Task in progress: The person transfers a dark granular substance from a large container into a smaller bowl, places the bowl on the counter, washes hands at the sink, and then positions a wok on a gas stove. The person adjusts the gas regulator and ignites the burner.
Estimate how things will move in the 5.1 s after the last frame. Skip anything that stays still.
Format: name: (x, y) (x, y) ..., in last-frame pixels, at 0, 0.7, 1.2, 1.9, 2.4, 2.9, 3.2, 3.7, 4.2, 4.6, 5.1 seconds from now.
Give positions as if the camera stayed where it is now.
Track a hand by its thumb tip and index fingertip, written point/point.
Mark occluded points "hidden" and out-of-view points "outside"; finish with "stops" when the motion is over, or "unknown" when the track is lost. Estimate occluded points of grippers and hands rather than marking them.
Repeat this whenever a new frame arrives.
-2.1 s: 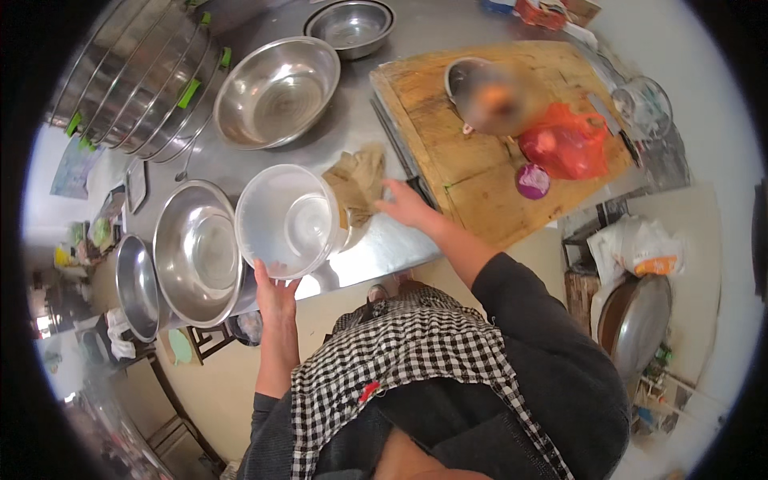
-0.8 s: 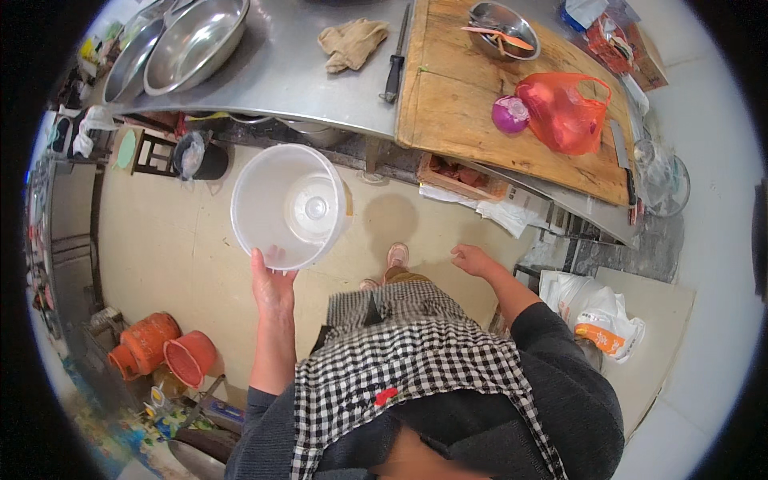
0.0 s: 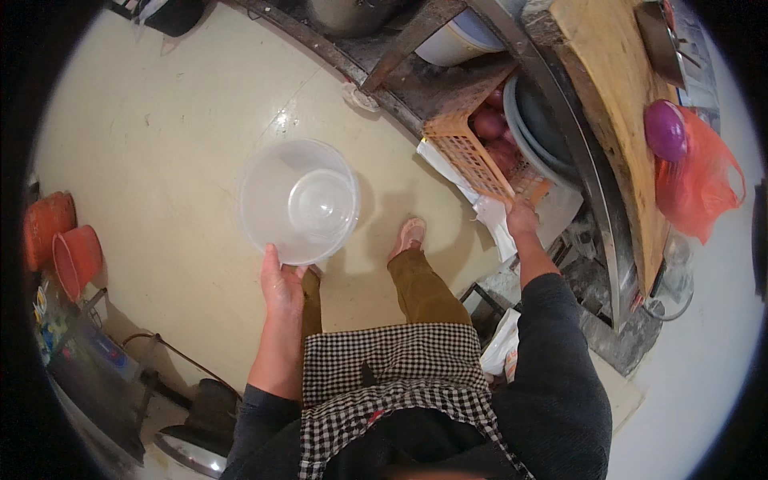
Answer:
clear plastic tub: (299, 202) (306, 195) (313, 197) (301, 187) (316, 173) (311, 145) (310, 145) (311, 148) stops
orange plastic crate of onions: (486, 138) (483, 137) (489, 140) (480, 133) (461, 114) (432, 109) stops
white bucket of dark paste: (458, 40) (458, 40) (458, 40) (458, 40) (458, 40) (458, 40) (451, 18) (447, 19) (446, 27) (451, 30) (432, 69)
round white lid: (482, 29) (482, 29) (482, 29) (482, 29) (482, 29) (482, 29) (484, 25) (480, 25) (478, 31) (479, 30) (458, 64)
left hand: (269, 246)/(278, 237) (275, 235)/(283, 229) (280, 230)/(287, 227) (275, 222)/(282, 218) (290, 208)/(295, 205) (284, 179)/(289, 177) (284, 179)/(287, 182) stops
right hand: (506, 203)/(517, 201) (514, 200)/(522, 202) (510, 200)/(519, 205) (489, 200)/(498, 202) (461, 143)/(461, 131) (473, 44)/(467, 47) (481, 36)/(474, 37) (471, 21)/(455, 22) (484, 50)/(469, 52) (479, 43)/(469, 48) (468, 99)/(465, 101)

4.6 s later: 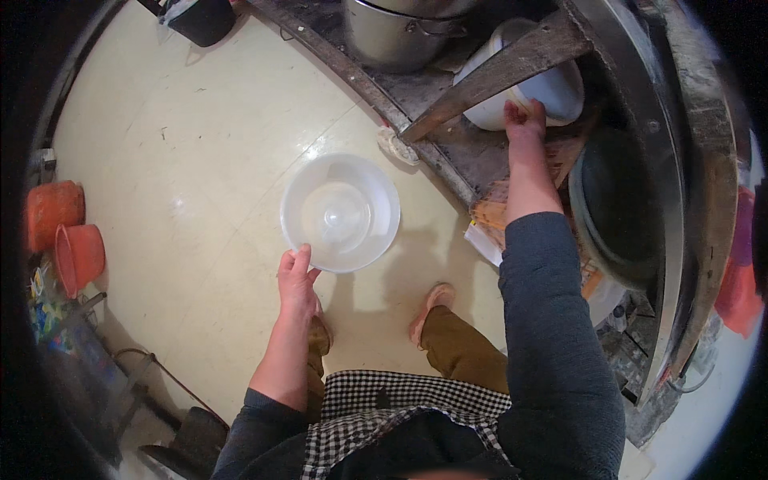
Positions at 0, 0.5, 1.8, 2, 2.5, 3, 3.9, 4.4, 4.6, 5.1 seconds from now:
clear plastic tub: (340, 212) (339, 215) (309, 229) stops
white bucket of dark paste: (520, 80) (500, 132) (519, 167) (514, 169) (499, 181) (496, 185) (487, 186) stops
round white lid: (547, 84) (528, 127) (510, 160) (503, 166) (488, 178) (485, 184) (530, 246) (521, 320) (577, 398) hidden
left hand: (304, 245)/(305, 253) (303, 248)/(305, 255) (459, 175)/(446, 176) (454, 195)/(444, 195) (419, 214)/(441, 215) (414, 211)/(437, 213) (406, 215)/(428, 218) (407, 209)/(423, 212) (409, 208)/(425, 210) (416, 205)/(430, 212)
right hand: (539, 98)/(526, 102) (526, 166)/(521, 168) (491, 223)/(483, 226) (534, 225)/(532, 219) (537, 146)/(537, 135) (547, 153)/(546, 139) (573, 184)/(571, 169) (548, 303)/(551, 296) (604, 357)/(613, 350) unknown

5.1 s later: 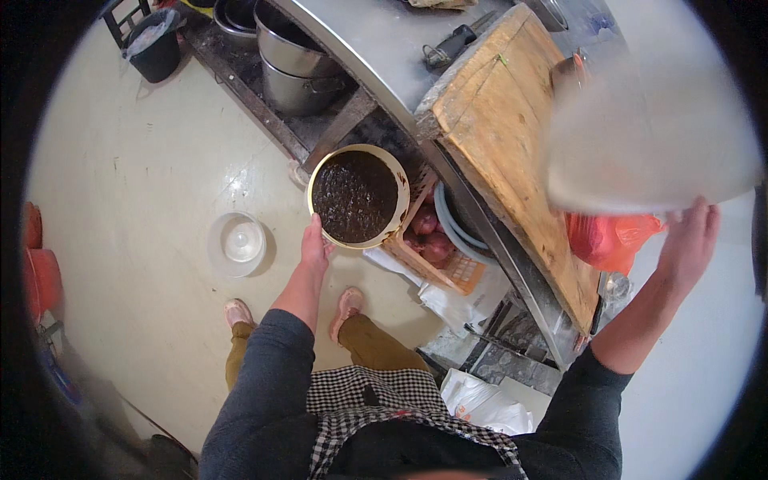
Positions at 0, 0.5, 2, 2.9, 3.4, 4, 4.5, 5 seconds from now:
white bucket of dark paste: (358, 196) (358, 197) (310, 287) (308, 293) (303, 298) (286, 278) (284, 271) (272, 269)
round white lid: (654, 132) (491, 68) stops
left hand: (315, 215)/(327, 221) (315, 217)/(325, 223) (269, 289)/(274, 302) (283, 322)/(269, 301) (269, 327)/(264, 302) (243, 288)/(248, 279) (244, 289)/(249, 281) (236, 291)/(241, 278)
right hand: (703, 199)/(700, 185) (546, 199)/(549, 186) (351, 265)/(343, 269) (351, 272)/(340, 277) (352, 276)/(342, 284) (336, 263)/(332, 272) (332, 259)/(326, 267) (320, 258)/(312, 270)

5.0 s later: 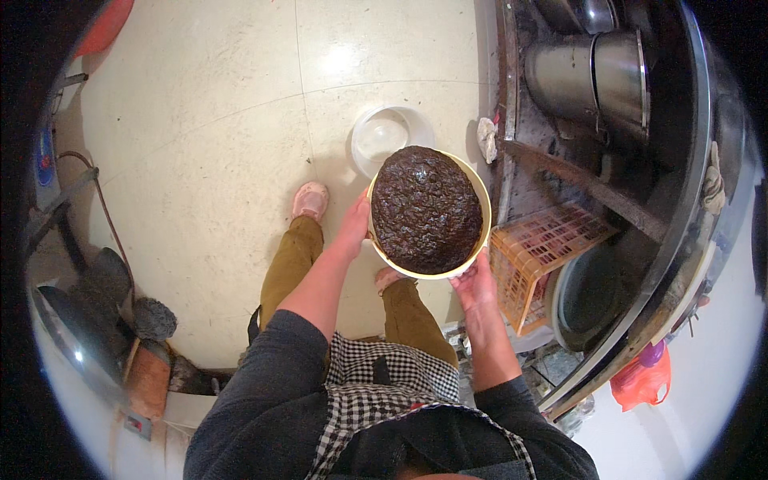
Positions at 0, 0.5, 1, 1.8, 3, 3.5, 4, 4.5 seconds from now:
white bucket of dark paste: (428, 214) (428, 213) (428, 211) (428, 203) stops
left hand: (366, 199)/(375, 188) (369, 197)/(376, 189) (369, 196)/(377, 189) (368, 188)/(381, 192) (367, 185)/(380, 189) stops
right hand: (486, 248)/(465, 248) (483, 249)/(466, 248) (484, 245)/(467, 245) (483, 236)/(467, 236) (477, 222)/(464, 229) (475, 221)/(463, 228) (475, 221)/(463, 230) (479, 227)/(466, 231)

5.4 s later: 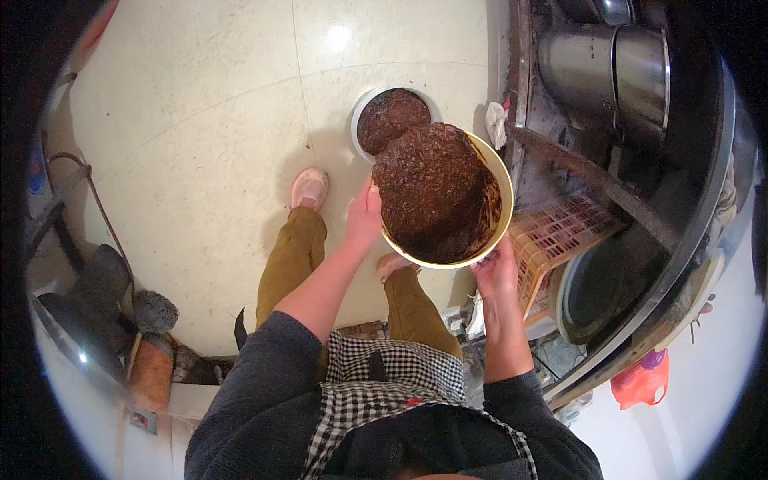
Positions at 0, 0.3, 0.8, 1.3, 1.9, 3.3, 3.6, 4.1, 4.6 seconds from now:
white bucket of dark paste: (443, 197) (444, 196) (449, 197) (450, 198) (452, 198) (438, 225) (437, 225) stops
left hand: (376, 191)/(373, 177) (375, 192)/(372, 171) (382, 196)/(378, 173) (386, 197)/(379, 171) (392, 200)/(384, 173) (420, 198)/(415, 184) (468, 220)/(470, 203) (435, 239)/(447, 222) (450, 212)/(458, 187)
right hand: (509, 233)/(489, 227) (509, 231)/(490, 226) (513, 232)/(491, 226) (513, 229)/(493, 224) (511, 230)/(491, 224) (470, 243)/(450, 245) (472, 249)/(453, 247) (463, 248)/(462, 246) (462, 250)/(461, 247)

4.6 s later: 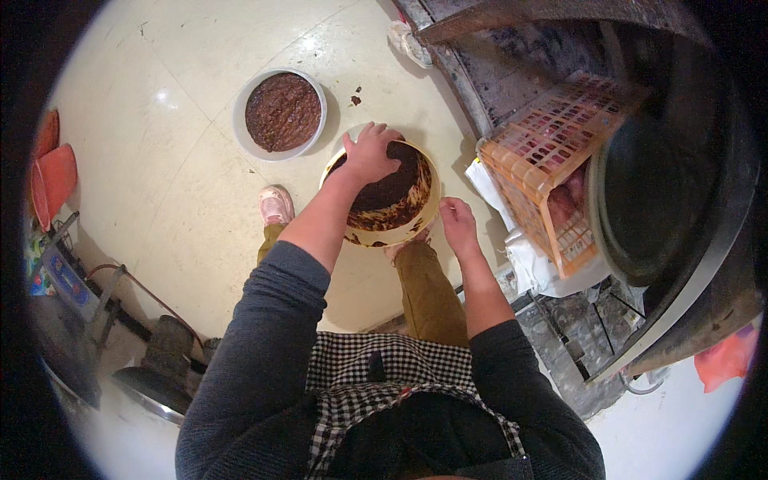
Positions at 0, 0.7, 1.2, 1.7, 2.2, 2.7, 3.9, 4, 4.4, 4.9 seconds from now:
white bucket of dark paste: (380, 190) (381, 187) (384, 188) (517, 118) (550, 97) (574, 57) (593, 52) stops
round white lid: hidden hidden hidden hidden hidden hidden hidden hidden (521, 224) (589, 71)
left hand: (396, 167)/(395, 135) (343, 188)/(325, 171) (294, 181)/(319, 184) (416, 121)/(436, 118) (451, 90)/(462, 99) (502, 55)/(498, 67) (158, 312)/(201, 292) (151, 335)/(198, 310) (218, 275)/(238, 219) (430, 252)/(439, 227)
right hand: (441, 205)/(443, 201) (447, 193)/(437, 195) (459, 155)/(443, 165) (601, 74)/(581, 82) (543, 190)/(534, 180) (542, 110)/(547, 97) unknown

